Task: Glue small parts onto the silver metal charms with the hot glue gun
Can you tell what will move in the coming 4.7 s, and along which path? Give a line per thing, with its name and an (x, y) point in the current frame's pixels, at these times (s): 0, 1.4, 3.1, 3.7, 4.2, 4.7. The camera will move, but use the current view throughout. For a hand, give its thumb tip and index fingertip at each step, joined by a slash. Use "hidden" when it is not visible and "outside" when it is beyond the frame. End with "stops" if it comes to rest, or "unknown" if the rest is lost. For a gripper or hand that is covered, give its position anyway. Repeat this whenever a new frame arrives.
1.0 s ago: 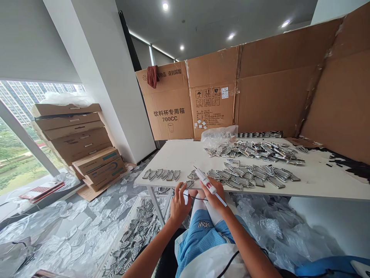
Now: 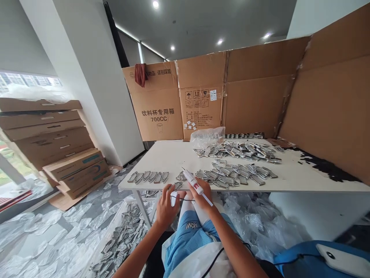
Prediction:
silver metal charm: (178, 185) (171, 176) (171, 176) (164, 171) (155, 179) (167, 177)
left hand: (176, 194)/(175, 187) (174, 176)/(170, 177) (171, 179)/(172, 175) (167, 175)/(162, 171) (165, 175)/(159, 174) (169, 178)/(165, 174)

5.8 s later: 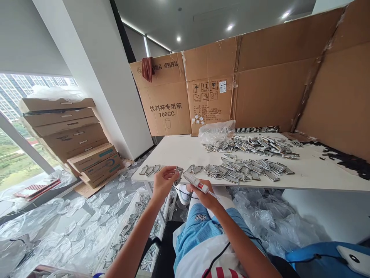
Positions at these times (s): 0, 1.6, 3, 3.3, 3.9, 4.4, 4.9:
white glue tube with red label: (196, 182) (206, 175) stops
silver metal charm: (178, 175) (178, 174) (183, 159) stops
silver metal charm: (191, 168) (191, 168) hidden hidden (192, 179) (192, 184) (190, 181)
left hand: (181, 173)/(176, 169) (181, 178)/(176, 173) (185, 184)/(188, 175) (182, 183)/(184, 180) (194, 187)/(197, 191) (192, 188)/(195, 183) (195, 188)/(194, 179)
right hand: (189, 183)/(195, 193) (198, 175)/(201, 180) (196, 175)/(198, 179) (195, 176)/(198, 180) (196, 173)/(199, 180) stops

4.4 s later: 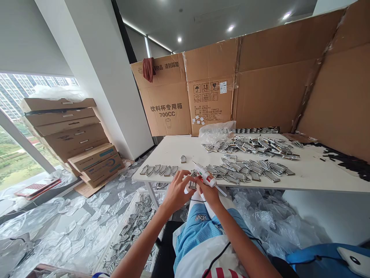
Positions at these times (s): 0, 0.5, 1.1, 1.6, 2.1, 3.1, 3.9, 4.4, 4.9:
white glue tube with red label: (205, 175) (206, 175) (203, 177) (199, 179) (198, 180) hidden (200, 180) stops
silver metal charm: (192, 184) (190, 181) (183, 172) (180, 167) (181, 169) (181, 169) (173, 165) (166, 169) (177, 171)
left hand: (193, 188)/(195, 183) (195, 188)/(194, 179) (185, 175)/(182, 173) (180, 171)/(175, 169) (181, 172)/(177, 170) (178, 172)/(178, 172) (175, 168)/(168, 166) (175, 169)/(171, 168) (178, 171)/(176, 169)
right hand: (195, 176)/(199, 178) (195, 176)/(197, 178) (193, 177)/(197, 182) (191, 179)/(193, 187) (191, 181)/(195, 191) unknown

